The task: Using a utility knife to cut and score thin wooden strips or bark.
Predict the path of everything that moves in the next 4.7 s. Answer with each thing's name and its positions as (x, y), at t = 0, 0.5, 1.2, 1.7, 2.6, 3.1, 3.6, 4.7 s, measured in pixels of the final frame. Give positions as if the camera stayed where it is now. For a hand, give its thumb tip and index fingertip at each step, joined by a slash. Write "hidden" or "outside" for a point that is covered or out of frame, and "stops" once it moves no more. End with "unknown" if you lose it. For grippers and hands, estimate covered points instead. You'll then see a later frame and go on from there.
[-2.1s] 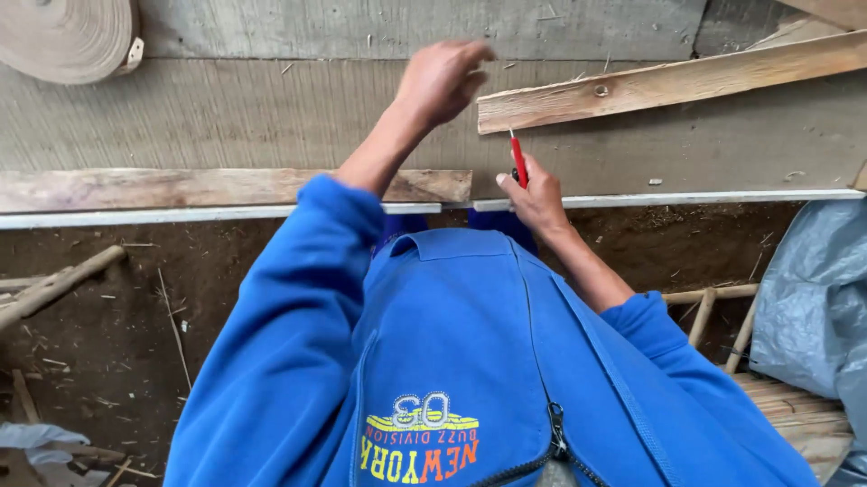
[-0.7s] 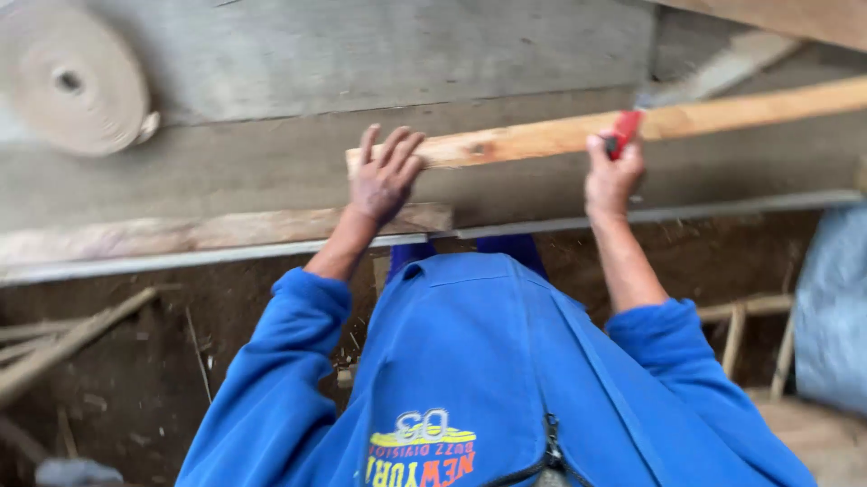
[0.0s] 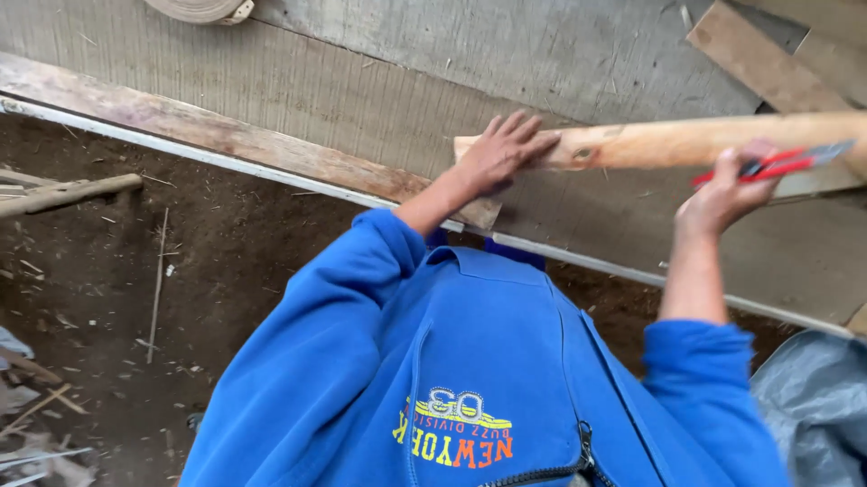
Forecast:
long wooden strip with a knot hole: (691, 142) (686, 126) (648, 109) (607, 126) stops
red utility knife: (772, 165) (640, 199) (610, 188) (518, 178) (507, 168) (514, 192) (509, 176) (516, 181)
left hand: (515, 155)/(556, 132) (542, 167)/(553, 127) (532, 165)/(593, 140) (512, 155)/(595, 140) (513, 156)/(594, 141) (508, 165)/(593, 142) (515, 155)/(593, 141) (512, 165)/(594, 142)
right hand: (729, 156)/(745, 155) (607, 193)/(618, 186) (584, 200)/(593, 183) (509, 197)/(525, 163) (499, 198)/(515, 160) (507, 214)/(521, 181) (505, 194)/(515, 155) (516, 212)/(522, 178)

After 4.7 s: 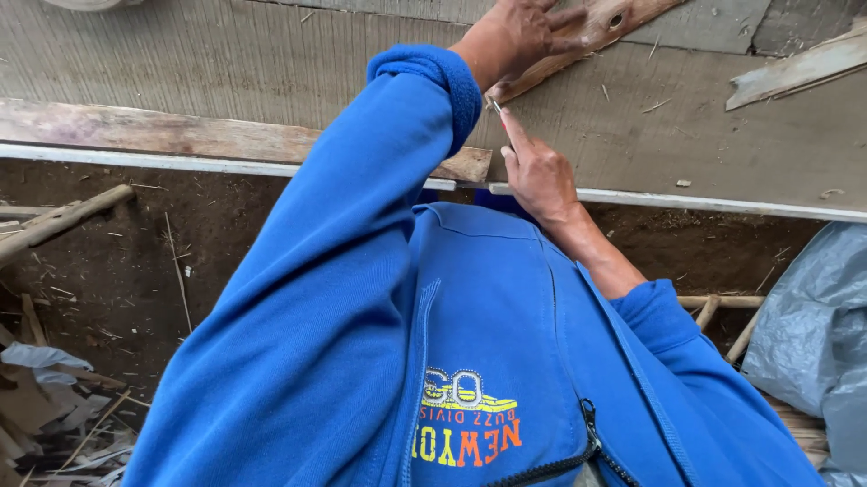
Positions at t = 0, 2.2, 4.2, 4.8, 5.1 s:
long wooden strip with a knot hole: (599, 26) (599, 26) (599, 26) (597, 11) (564, 9)
red utility knife: (500, 114) (486, 100) (508, 117) (608, 24) (613, 16)
right hand: (506, 151)/(506, 110) (491, 125)/(491, 80) (513, 159)/(509, 116) (582, 28)/(593, 27) (581, 15)/(601, 8)

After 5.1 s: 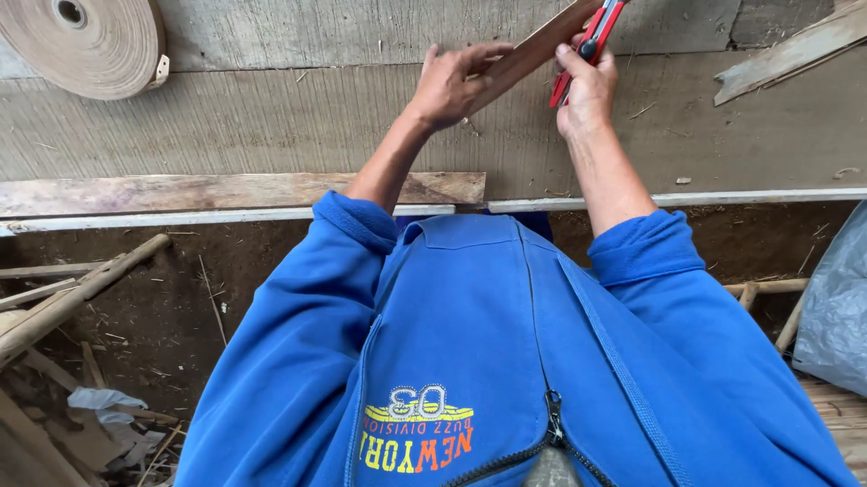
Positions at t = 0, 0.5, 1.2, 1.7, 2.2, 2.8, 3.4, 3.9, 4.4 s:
long wooden strip with a knot hole: (542, 46) (587, 40) (683, 41) (705, 49) (686, 141) (671, 146) (692, 144) (684, 160) (687, 172)
red utility knife: (589, 46) (663, 38) (659, 84) (663, 83) (660, 172) (602, 166) (587, 159) (583, 163) (603, 150)
left hand: (495, 76)/(512, 48) (483, 118)/(486, 91) (447, 92)/(467, 91) (465, 78)/(468, 73) (465, 199)/(479, 175) (464, 199)/(476, 171) (480, 198)/(491, 170) (480, 200)/(484, 166) (481, 199)/(483, 167)
right hand: (559, 49)/(577, 40) (619, 32)/(641, 34) (615, 76)/(633, 81) (620, 71)/(640, 75) (628, 164)/(641, 168) (589, 179)/(601, 157) (584, 190)/(598, 145) (581, 193)/(597, 159) (588, 171)/(609, 162)

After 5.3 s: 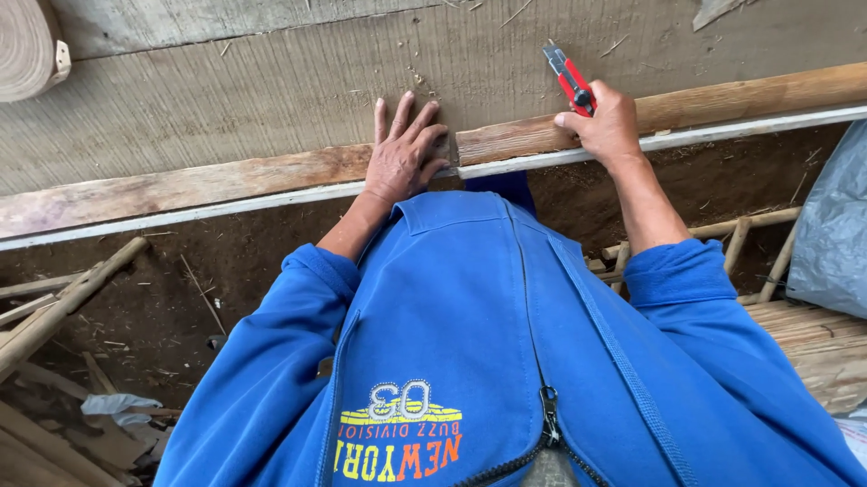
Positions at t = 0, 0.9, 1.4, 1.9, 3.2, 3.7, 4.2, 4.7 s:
long wooden strip with a knot hole: (671, 110) (658, 111) (659, 61) stops
red utility knife: (572, 82) (568, 82) (588, 11) (561, 104) (464, 91) (461, 88) stops
left hand: (447, 163)/(443, 129) (437, 158)/(437, 137) (443, 141)/(432, 115) (507, 67)/(558, 11) (472, 69)/(555, 27) stops
right hand: (555, 118)/(584, 111) (550, 114)/(571, 115) (567, 45)/(600, 39) (548, 129)/(552, 122) (463, 128)/(481, 79) (458, 126)/(475, 73) stops

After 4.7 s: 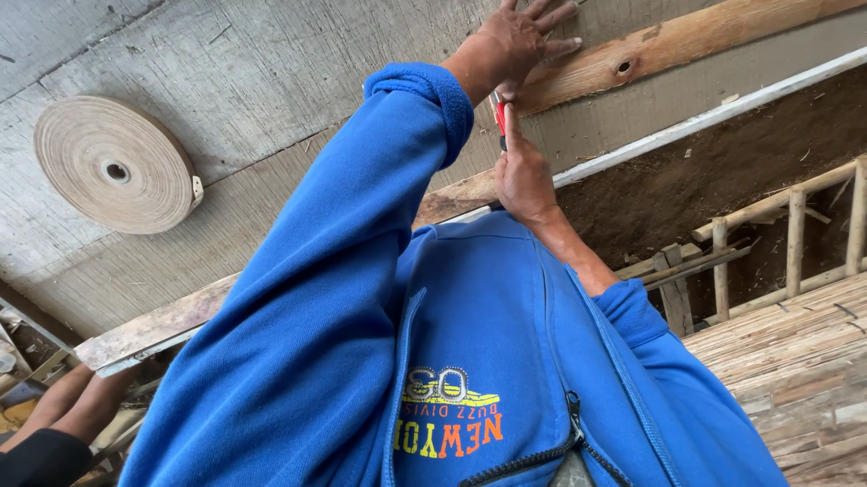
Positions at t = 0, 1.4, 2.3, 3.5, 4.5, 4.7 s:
red utility knife: (501, 120) (503, 125) (501, 122) (505, 142) (499, 115) (498, 116)
left hand: (505, 98)/(582, 41) (509, 97)/(582, 39) (510, 87)/(584, 43) (505, 117)/(583, 40) (504, 101)/(583, 38) unknown
right hand: (508, 156)/(513, 105) (511, 157)/(511, 108) (509, 156)/(509, 106) (514, 174)/(514, 128) (514, 160)/(510, 106) (516, 162)/(506, 106)

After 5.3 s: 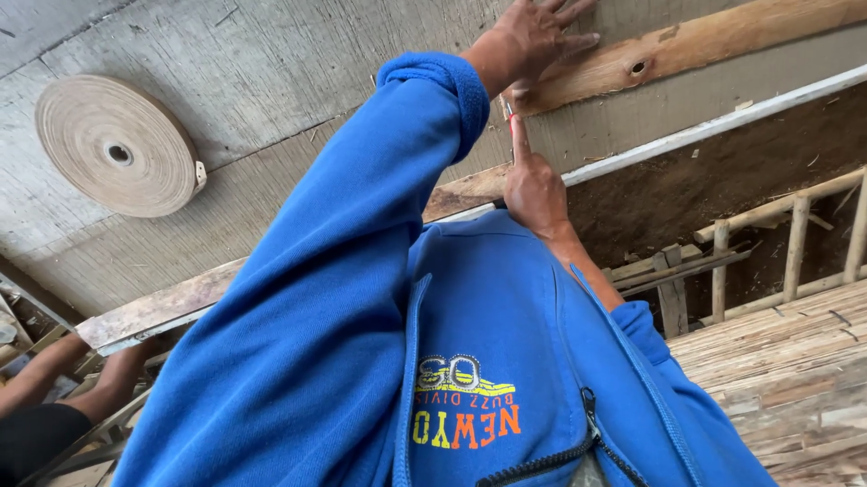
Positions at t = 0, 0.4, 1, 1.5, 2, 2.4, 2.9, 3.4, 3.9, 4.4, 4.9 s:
red utility knife: (509, 118) (519, 156) (589, 148) (567, 151) (485, 137) (348, 64) outside outside outside outside hidden
left hand: (512, 94)/(599, 37) (514, 108)/(598, 41) (572, 126)/(577, 93) (542, 97)/(536, 96) (424, 91)/(431, 94) (331, 66)/(347, 66) outside outside outside outside outside
right hand: (522, 173)/(518, 119) (527, 187)/(525, 138) (575, 183)/(602, 120) (561, 188)/(570, 124) (489, 168)/(481, 123) (367, 88)/(363, 77) outside outside outside outside outside

